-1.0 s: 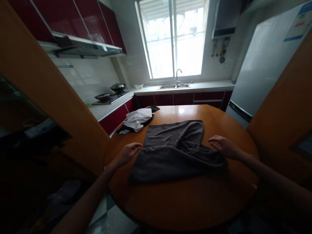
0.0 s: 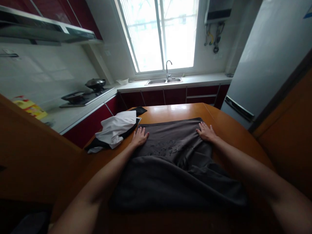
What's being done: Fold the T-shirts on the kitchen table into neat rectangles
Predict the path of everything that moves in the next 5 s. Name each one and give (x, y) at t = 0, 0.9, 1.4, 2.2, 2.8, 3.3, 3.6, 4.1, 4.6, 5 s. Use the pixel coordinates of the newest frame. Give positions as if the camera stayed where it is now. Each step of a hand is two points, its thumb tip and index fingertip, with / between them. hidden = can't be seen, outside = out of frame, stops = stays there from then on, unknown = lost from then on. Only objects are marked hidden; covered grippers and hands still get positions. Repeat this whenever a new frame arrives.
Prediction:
dark gray printed T-shirt: (173, 159) (178, 143) (179, 142) (176, 172) (177, 164) (178, 166) (177, 169) (176, 176) (176, 168) (177, 166)
left hand: (148, 132)/(144, 128) (162, 126)/(163, 124) (156, 146)/(160, 143) outside/(142, 233) (148, 183)/(148, 180) (80, 185)/(73, 179) (136, 186)/(139, 173) (142, 197)/(148, 179) (142, 165)/(141, 154) (151, 149)/(148, 142)
right hand: (197, 129)/(199, 123) (193, 125)/(192, 125) (206, 155)/(204, 155) (221, 223)/(218, 220) (209, 176)/(208, 178) (294, 188)/(294, 183) (225, 195)/(217, 183) (211, 210)/(203, 187) (216, 162)/(218, 151) (207, 148)/(211, 140)

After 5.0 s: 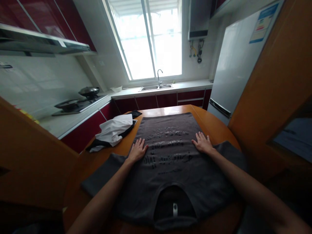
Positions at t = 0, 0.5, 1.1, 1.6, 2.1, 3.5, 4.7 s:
left hand: (147, 144)/(144, 139) (147, 129)/(144, 126) (149, 121)/(146, 119) (151, 119)/(148, 116) (162, 141)/(162, 132) (151, 169)/(149, 157) (154, 202)/(156, 185)
right hand: (192, 139)/(196, 133) (188, 128)/(191, 123) (187, 117)/(191, 115) (183, 114)/(186, 111) (179, 139)/(178, 131) (164, 169)/(161, 156) (196, 184)/(189, 173)

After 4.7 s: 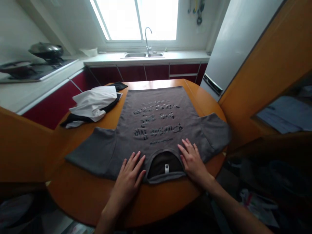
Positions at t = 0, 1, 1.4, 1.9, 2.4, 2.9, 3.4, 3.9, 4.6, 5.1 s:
dark gray printed T-shirt: (158, 129) (158, 129) (162, 129) (160, 130) (162, 129) (162, 130) (165, 129) (165, 129) (166, 130) (163, 130)
left hand: (144, 170)/(146, 157) (95, 157)/(94, 151) (75, 158)/(69, 162) (65, 153)/(61, 149) (70, 159)/(68, 156) (123, 144)/(122, 135) (108, 138)/(112, 135) (117, 130)/(122, 130) (128, 150)/(127, 139) (111, 151)/(113, 141)
right hand: (184, 154)/(178, 145) (183, 150)/(178, 142) (177, 148)/(175, 142) (156, 148)/(152, 143) (141, 151)/(137, 147) (135, 136)/(132, 135) (137, 144)/(135, 143) (129, 146)/(127, 137) (142, 155)/(137, 148) (149, 150)/(145, 149)

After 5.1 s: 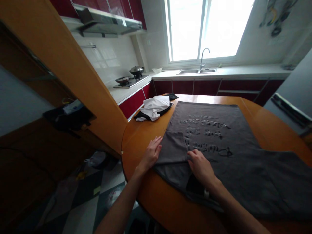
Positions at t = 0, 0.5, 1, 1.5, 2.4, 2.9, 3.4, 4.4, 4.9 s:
left hand: (162, 147)/(164, 139) (162, 156)/(163, 146) (152, 151)/(156, 146) (159, 154)/(160, 146) (178, 139)/(177, 131) (177, 139)/(176, 130) (178, 140)/(176, 132) (180, 140)/(179, 132) (186, 138)/(183, 130)
right hand: (191, 160)/(187, 157) (187, 158)/(186, 154) (190, 158)/(186, 152) (177, 166)/(178, 152) (182, 155)/(182, 145) (180, 133)/(179, 132) (183, 130)/(181, 128) (202, 151)/(200, 141) (269, 187)/(263, 176)

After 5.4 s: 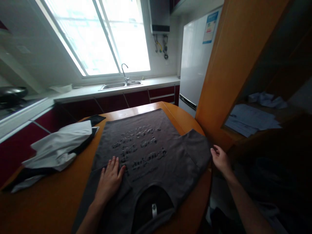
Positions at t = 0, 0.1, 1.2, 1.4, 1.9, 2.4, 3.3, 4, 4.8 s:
left hand: (123, 167)/(118, 159) (123, 167)/(118, 159) (122, 164)/(119, 155) (138, 169)/(139, 158) (163, 161)/(167, 161) (162, 141)/(162, 138) (135, 150)/(137, 146) (115, 174)/(114, 165) (115, 174)/(114, 166)
right hand: (211, 148)/(213, 146) (209, 148)/(208, 146) (190, 160)/(184, 155) (211, 155)/(206, 152) (198, 170)/(195, 161) (194, 160)/(190, 152) (171, 145)/(173, 136) (162, 157)/(164, 146) (166, 167)/(166, 170)

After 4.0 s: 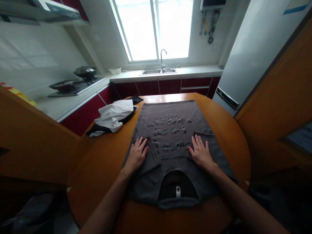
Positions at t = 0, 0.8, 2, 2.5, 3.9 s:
left hand: (147, 147)/(147, 140) (147, 147)/(147, 140) (147, 146)/(147, 139) (140, 140)/(140, 140) (155, 145)/(152, 136)
right hand: (189, 147)/(192, 137) (193, 158)/(192, 160) (203, 145)/(206, 136) (186, 149)/(188, 140) (188, 147)/(191, 139)

